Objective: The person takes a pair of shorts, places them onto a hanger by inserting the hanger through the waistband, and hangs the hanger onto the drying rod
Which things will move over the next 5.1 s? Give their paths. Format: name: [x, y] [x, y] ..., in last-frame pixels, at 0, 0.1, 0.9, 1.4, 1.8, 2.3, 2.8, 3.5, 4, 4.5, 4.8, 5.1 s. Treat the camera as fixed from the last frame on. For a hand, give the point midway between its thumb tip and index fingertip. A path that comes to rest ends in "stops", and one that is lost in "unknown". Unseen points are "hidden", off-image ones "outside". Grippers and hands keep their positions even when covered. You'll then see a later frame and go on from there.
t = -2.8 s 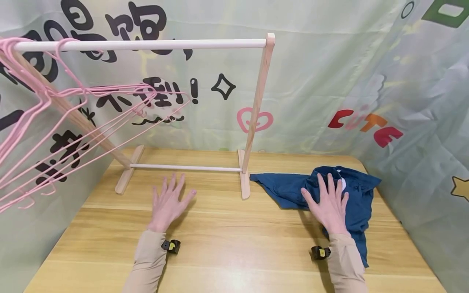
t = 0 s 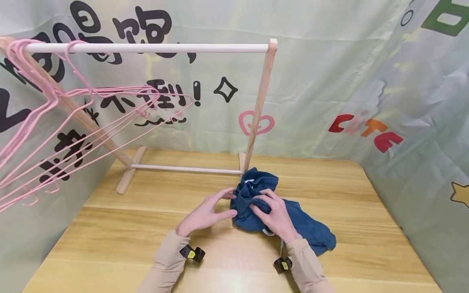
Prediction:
blue shorts with white drawstring: [282, 214] [283, 214] [257, 213] [257, 212] [263, 214] [261, 217] [256, 219] [248, 184] [242, 164] [238, 199] [239, 208] [240, 210]
left hand: [239, 201] [242, 203] [238, 202] [231, 199] [224, 192] [223, 188] [209, 178] [188, 137] [180, 113] [202, 172] [199, 190] [205, 193]
right hand: [255, 205] [252, 206] [258, 196] [267, 191] [274, 190] [274, 190] [270, 196] [306, 139] [319, 122] [302, 171] [294, 182] [296, 186]

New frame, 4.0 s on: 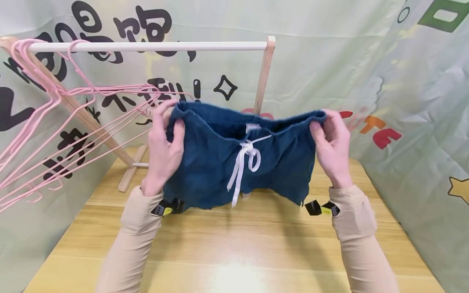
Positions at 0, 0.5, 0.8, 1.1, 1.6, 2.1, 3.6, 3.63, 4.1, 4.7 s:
blue shorts with white drawstring: [242, 159] [238, 195] [239, 204] [240, 206] [240, 205] [239, 203] [236, 211] stops
left hand: [180, 110] [202, 169] [199, 187] [206, 190] [204, 186] [203, 180] [90, 137] [89, 137] [77, 130] [71, 126]
right hand: [317, 118] [301, 168] [293, 178] [295, 182] [300, 190] [291, 191] stops

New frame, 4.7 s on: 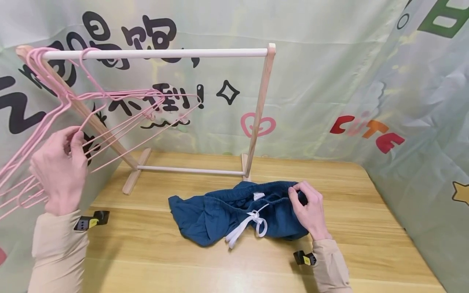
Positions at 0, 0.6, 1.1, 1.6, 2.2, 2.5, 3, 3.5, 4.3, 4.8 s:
pink plastic hanger: [104, 98] [114, 94] [121, 96] [145, 130] [190, 152] [201, 156] [206, 159] [217, 164] [236, 170] [248, 178]
left hand: [79, 128] [91, 123] [99, 131] [122, 154] [161, 163] [170, 164] [175, 166] [185, 169] [204, 177] [216, 184]
right hand: [294, 192] [296, 192] [296, 191] [297, 190] [298, 189] [298, 188] [297, 187] [296, 182] [304, 181] [305, 182]

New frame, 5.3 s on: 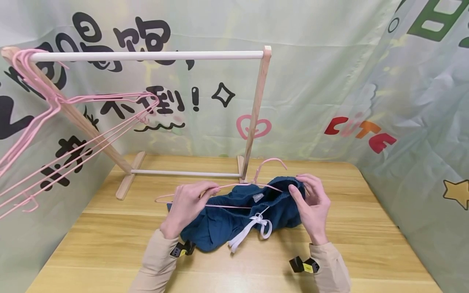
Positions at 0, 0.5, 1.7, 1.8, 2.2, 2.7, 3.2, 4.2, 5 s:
blue shorts with white drawstring: [240, 214] [240, 215] [249, 216] [249, 216] [250, 216] [252, 215] [255, 215] [253, 215] [252, 218]
pink plastic hanger: [254, 184] [260, 185] [269, 187] [269, 187] [269, 187] [275, 187] [286, 182] [302, 178] [308, 181]
left hand: [222, 191] [228, 193] [239, 198] [239, 199] [239, 198] [241, 198] [248, 208] [235, 219] [222, 214]
right hand: [299, 184] [296, 185] [285, 186] [285, 186] [279, 189] [281, 190] [293, 184] [310, 180] [315, 180]

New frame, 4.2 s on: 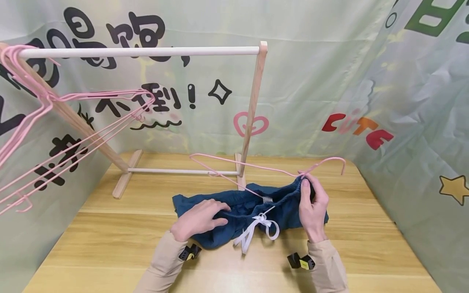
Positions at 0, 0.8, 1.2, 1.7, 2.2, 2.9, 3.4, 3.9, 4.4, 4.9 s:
blue shorts with white drawstring: [251, 213] [249, 216] [249, 215] [252, 212] [255, 212] [256, 210] [260, 211] [263, 215] stops
pink plastic hanger: [299, 176] [305, 178] [306, 179] [307, 181] [314, 180] [314, 181] [312, 182] [312, 183] [305, 184] [295, 186]
left hand: [232, 217] [220, 212] [218, 204] [215, 186] [215, 184] [209, 182] [213, 186] [213, 193] [213, 199] [211, 192]
right hand: [307, 177] [312, 178] [309, 178] [312, 181] [320, 180] [319, 180] [317, 181] [317, 180] [308, 181] [295, 183]

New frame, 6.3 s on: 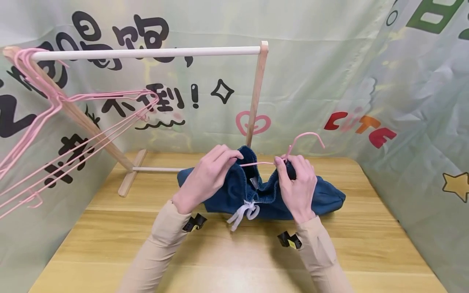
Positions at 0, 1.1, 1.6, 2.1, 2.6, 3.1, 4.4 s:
blue shorts with white drawstring: [258, 194] [242, 192] [241, 192] [243, 192] [246, 191] [245, 188] [241, 196]
pink plastic hanger: [281, 162] [247, 160] [240, 157] [239, 155] [233, 151] [221, 141] [249, 153]
left hand: [242, 159] [190, 172] [184, 169] [181, 169] [176, 168] [168, 166] [180, 167]
right hand: [281, 160] [304, 170] [308, 179] [319, 177] [330, 175] [332, 175] [314, 179]

